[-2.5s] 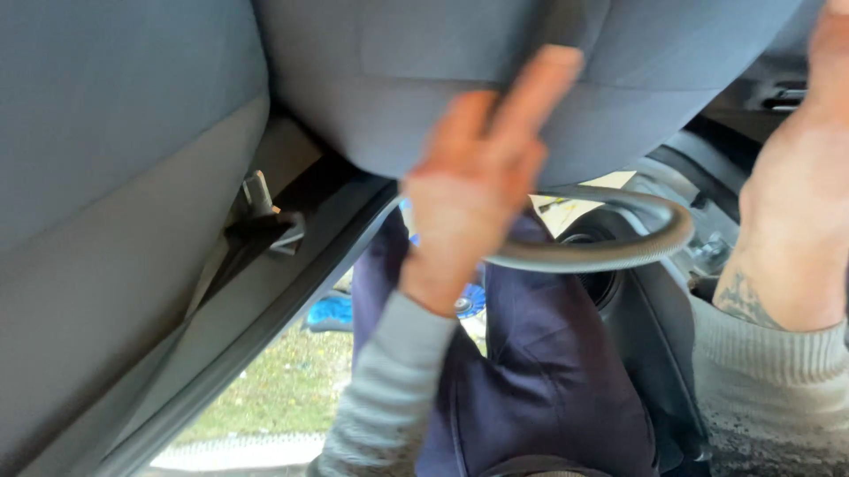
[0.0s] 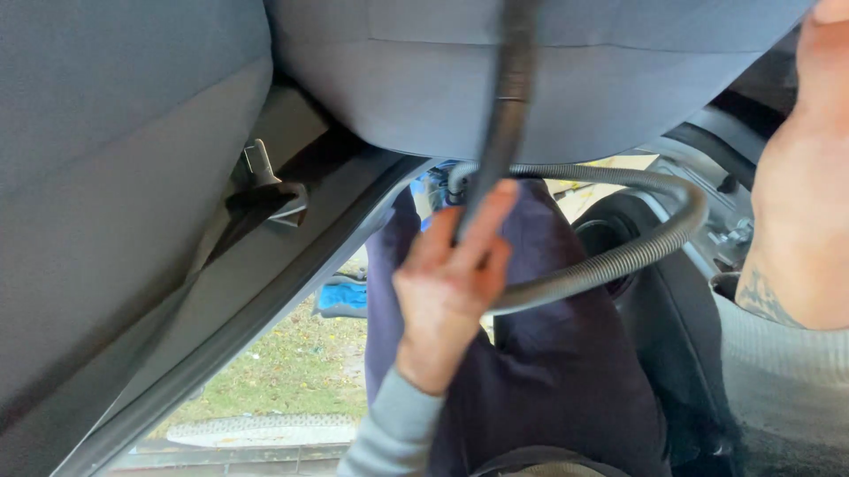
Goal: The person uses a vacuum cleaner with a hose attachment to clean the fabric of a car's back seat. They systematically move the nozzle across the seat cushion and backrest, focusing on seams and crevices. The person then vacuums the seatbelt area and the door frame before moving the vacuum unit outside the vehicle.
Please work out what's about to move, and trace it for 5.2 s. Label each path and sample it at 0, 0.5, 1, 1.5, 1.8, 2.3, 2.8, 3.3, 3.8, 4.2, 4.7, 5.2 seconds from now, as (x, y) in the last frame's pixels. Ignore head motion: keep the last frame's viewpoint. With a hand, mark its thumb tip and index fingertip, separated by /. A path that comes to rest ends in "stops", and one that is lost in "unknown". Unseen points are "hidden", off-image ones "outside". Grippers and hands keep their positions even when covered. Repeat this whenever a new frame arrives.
vacuum hose with black nozzle: (499, 152) (382, 184) (371, 168) (467, 176) (370, 173) (457, 211) (387, 220) (389, 237) (455, 254) (509, 254) (559, 247) (610, 241)
left hand: (495, 238)/(513, 188) (420, 259)/(428, 204) (392, 254)/(376, 192) (451, 258)/(452, 194) (388, 249)/(368, 190) (450, 279)/(442, 239) (427, 291)/(412, 256) (416, 294)/(413, 267) (436, 302)/(443, 281) (482, 309)/(506, 291) (495, 304)/(542, 286) (557, 297)/(606, 277)

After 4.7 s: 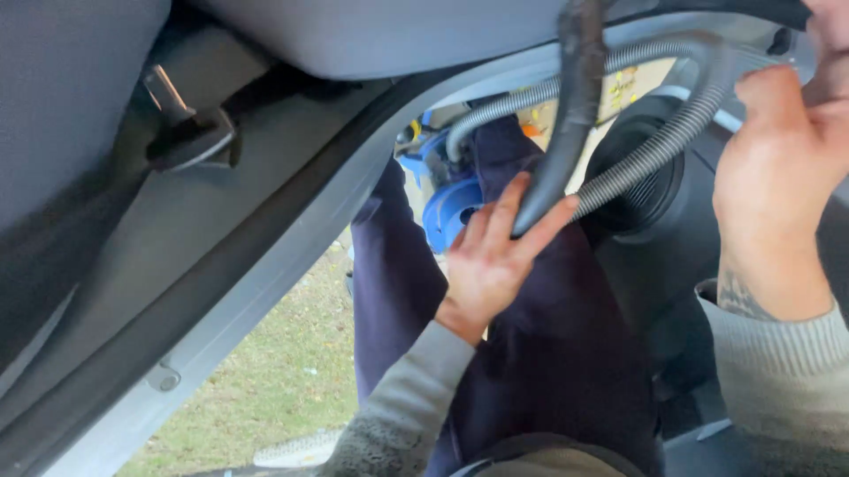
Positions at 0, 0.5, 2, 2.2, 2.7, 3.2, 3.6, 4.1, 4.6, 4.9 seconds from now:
vacuum hose with black nozzle: (568, 143) (626, 105) (310, 122) (562, 77) (491, 114) (386, 170) (402, 165) (726, 12) outside (648, 61)
left hand: (509, 233)/(555, 193) (575, 199)/(628, 149) (370, 205)/(352, 133) (512, 190)/(541, 108) (489, 207)/(499, 156) (427, 231)/(431, 190) (442, 233)/(443, 199) (602, 125)/(725, 62) (626, 61)/(734, 3) (557, 141)/(637, 110)
right hand: (760, 70)/(779, 15) (766, 78)/(784, 38) (715, 100)/(711, 82) (692, 61)/outside (708, 92)/(698, 74) (723, 92)/(698, 82) (725, 113)/(721, 96) (828, 54)/(818, 61) (792, 33)/outside (750, 61)/outside

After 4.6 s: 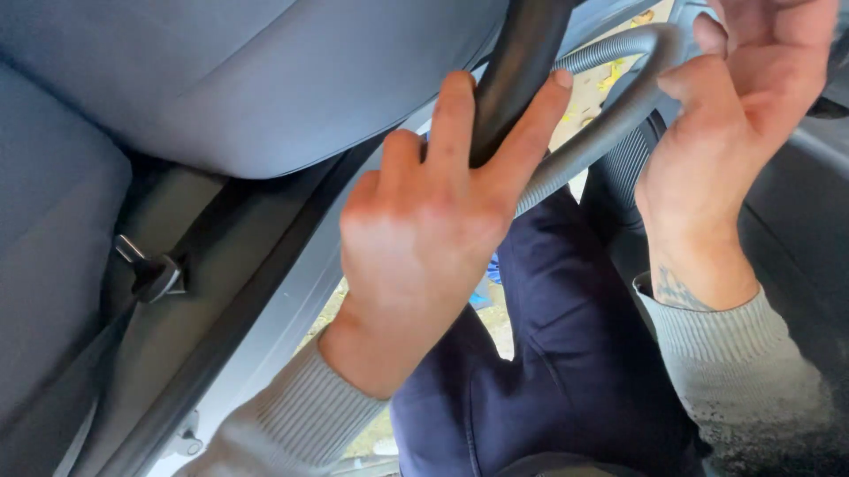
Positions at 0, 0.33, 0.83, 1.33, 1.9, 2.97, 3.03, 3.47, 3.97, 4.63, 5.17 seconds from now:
vacuum hose with black nozzle: (520, 66) (491, 153) (483, 112) (444, 118) outside (445, 119) (393, 144) (442, 133) (534, 106) (451, 210) (512, 170)
left hand: (469, 158)/(548, 92) (413, 250)/(486, 205) (378, 200)/(464, 154) (341, 180)/(423, 153) (293, 102)/(402, 57) (351, 239)/(288, 156) (294, 194)/(243, 119) (293, 106)/(324, 47) (267, 149)/(308, 103) (261, 162)/(301, 135) (270, 155)/(308, 138)
right hand: (679, 61)/outside (657, 87)/(718, 16) (651, 96)/(698, 55) (643, 107)/(698, 52) (625, 112)/(678, 72) outside (352, 7)/outside outside (482, 18)/outside (431, 116)/(439, 76) (470, 109)/(498, 44)

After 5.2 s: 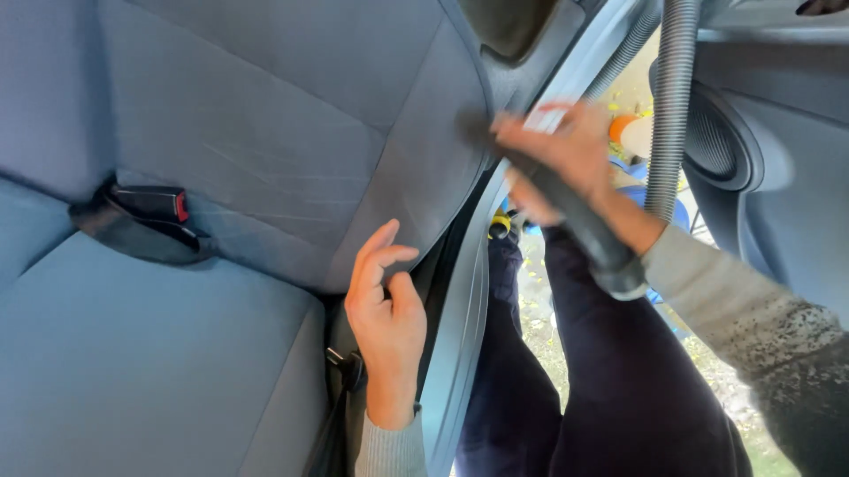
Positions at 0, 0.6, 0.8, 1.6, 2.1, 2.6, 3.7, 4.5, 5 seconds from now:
vacuum hose with black nozzle: (564, 205) (541, 256) (561, 234) (587, 194) (551, 216) (515, 279) (471, 267) (504, 279) (496, 294)
left hand: (395, 271)/(411, 252) (387, 274)/(406, 259) (387, 271)/(405, 259) (391, 260)/(406, 249) (379, 256)/(394, 245) (374, 254)/(391, 244) (348, 321)/(349, 333) (378, 327)/(381, 341) (376, 331)/(379, 344)
right hand: (511, 181)/(503, 135) (493, 220)/(498, 190) (510, 188)/(504, 175) (524, 160)/(532, 143) (495, 171)/(508, 147) (467, 203)/(466, 192) (418, 227)/(409, 189) (461, 248)/(444, 218) (452, 273)/(445, 241)

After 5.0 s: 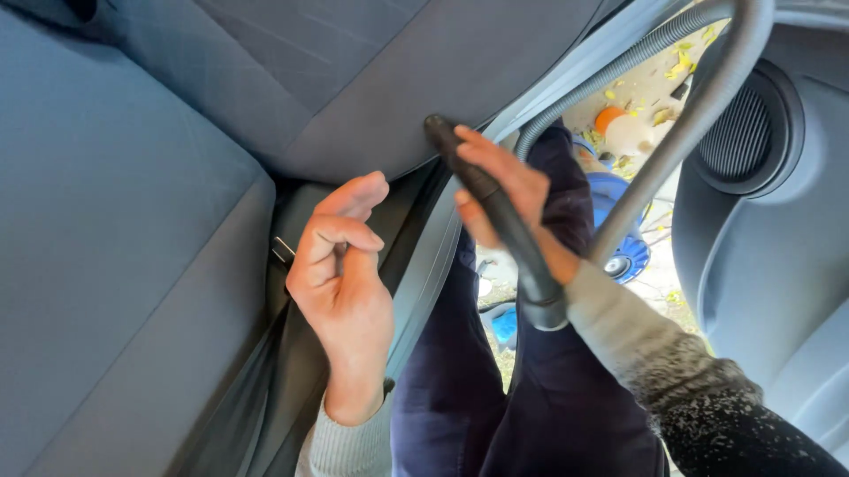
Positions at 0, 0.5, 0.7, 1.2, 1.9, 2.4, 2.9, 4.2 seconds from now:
vacuum hose with black nozzle: (511, 228) (538, 201) (495, 232) (413, 299) (512, 347) outside outside outside
left hand: (364, 229)/(371, 245) (361, 234)/(370, 244) (353, 234)/(362, 242) (331, 268)/(341, 289) (466, 434)/(489, 303) unknown
right hand: (463, 190)/(470, 147) (501, 168)/(523, 116) (455, 193)/(471, 148) (377, 284)/(353, 250) (506, 305)/(529, 343) (763, 85)/outside outside outside

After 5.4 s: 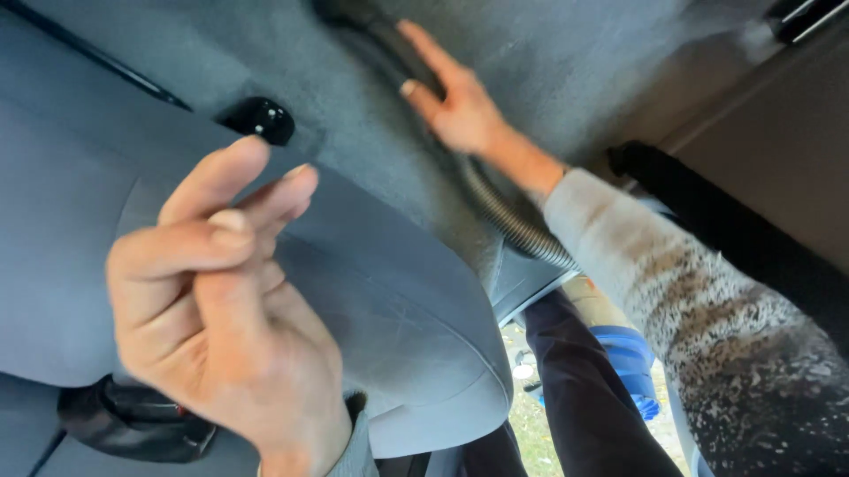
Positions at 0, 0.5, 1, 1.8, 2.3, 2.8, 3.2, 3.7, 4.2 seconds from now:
vacuum hose with black nozzle: (418, 69) (398, 71) (452, 51) (296, 101) (299, 97) (303, 92) (307, 87) (317, 103) (367, 103)
left hand: (227, 221)/(246, 236) (213, 263)/(238, 280) (240, 277)/(268, 303) (114, 309)/(146, 336) (94, 309)/(114, 339) (108, 320)/(128, 347) (111, 334)/(151, 362) (53, 313)/(101, 314) (76, 340)/(128, 341)
right hand: (406, 89)/(403, 19) (397, 75)/(402, 18) (417, 40)/(422, 23) (341, 92)/(262, 7) (267, 77)/outside unknown

